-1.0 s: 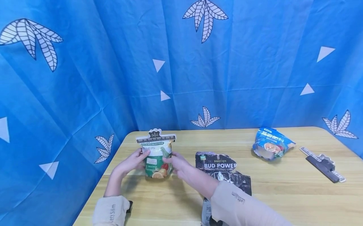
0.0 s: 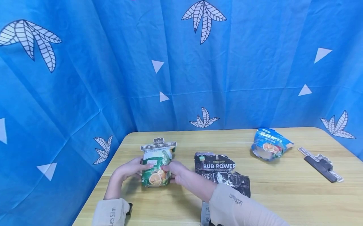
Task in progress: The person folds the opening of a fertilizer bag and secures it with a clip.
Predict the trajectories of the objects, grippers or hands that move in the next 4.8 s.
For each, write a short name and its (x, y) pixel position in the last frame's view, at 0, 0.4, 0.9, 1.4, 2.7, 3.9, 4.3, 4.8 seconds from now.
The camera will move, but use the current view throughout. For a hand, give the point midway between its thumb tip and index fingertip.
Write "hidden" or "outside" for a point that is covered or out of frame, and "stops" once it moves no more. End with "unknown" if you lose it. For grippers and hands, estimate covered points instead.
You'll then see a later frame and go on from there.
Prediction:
black and white fertilizer bag: (224, 186) (224, 186) (224, 186) (224, 186) (224, 191) (224, 187) (224, 181) (222, 175)
left hand: (149, 164) (148, 168) (148, 166) (151, 157) (199, 177) (199, 172) (199, 167) (198, 161)
right hand: (160, 168) (160, 172) (160, 172) (170, 168) (244, 179) (241, 173) (240, 168) (239, 163)

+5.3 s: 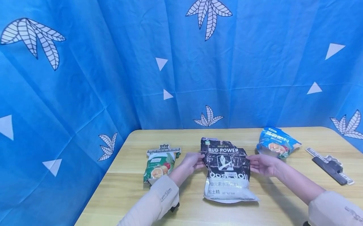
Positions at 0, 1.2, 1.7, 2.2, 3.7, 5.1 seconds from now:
black and white fertilizer bag: (227, 171) (227, 167) (226, 160) (227, 167) (227, 165) (227, 174)
left hand: (202, 156) (205, 151) (204, 143) (209, 152) (210, 147) (217, 162)
right hand: (244, 159) (245, 156) (247, 150) (254, 160) (247, 149) (235, 162)

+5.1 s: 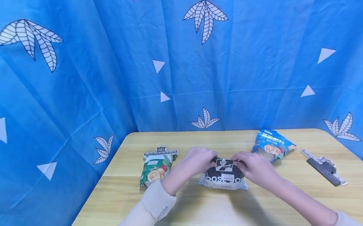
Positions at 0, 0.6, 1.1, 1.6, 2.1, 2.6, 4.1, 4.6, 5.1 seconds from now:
left hand: (214, 163) (215, 170) (215, 170) (215, 169) (221, 167) (217, 165) (211, 170) stops
right hand: (231, 163) (226, 170) (224, 169) (224, 169) (226, 167) (230, 165) (229, 170) stops

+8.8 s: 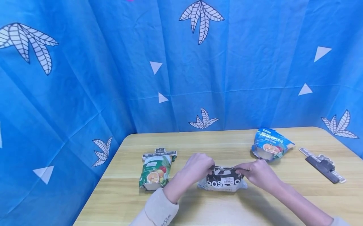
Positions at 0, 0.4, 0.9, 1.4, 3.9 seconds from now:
white piano-pattern clip: (324, 163) (324, 163) (324, 163) (324, 163) (317, 137)
right hand: (235, 171) (233, 170) (231, 167) (236, 167) (323, 133)

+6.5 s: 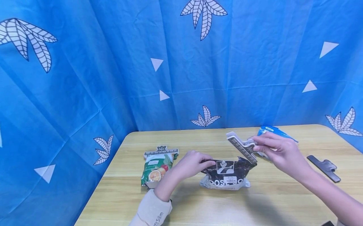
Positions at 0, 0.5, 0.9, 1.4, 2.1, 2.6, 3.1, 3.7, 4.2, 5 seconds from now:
black and white fertilizer bag: (226, 175) (226, 175) (225, 175) (225, 176) (225, 175) (225, 173) (224, 171) (223, 166) stops
white piano-pattern clip: (243, 148) (238, 154) (225, 159) (223, 163) (229, 161) (228, 158) (228, 154) (224, 147) (219, 145) (219, 148)
left hand: (213, 165) (213, 166) (210, 166) (209, 165) (207, 165) (205, 160) (205, 162) (205, 160) (204, 166) (204, 167)
right hand: (250, 146) (243, 151) (231, 158) (225, 161) (241, 165) (242, 166) (240, 163) (237, 163) (235, 164) (234, 168)

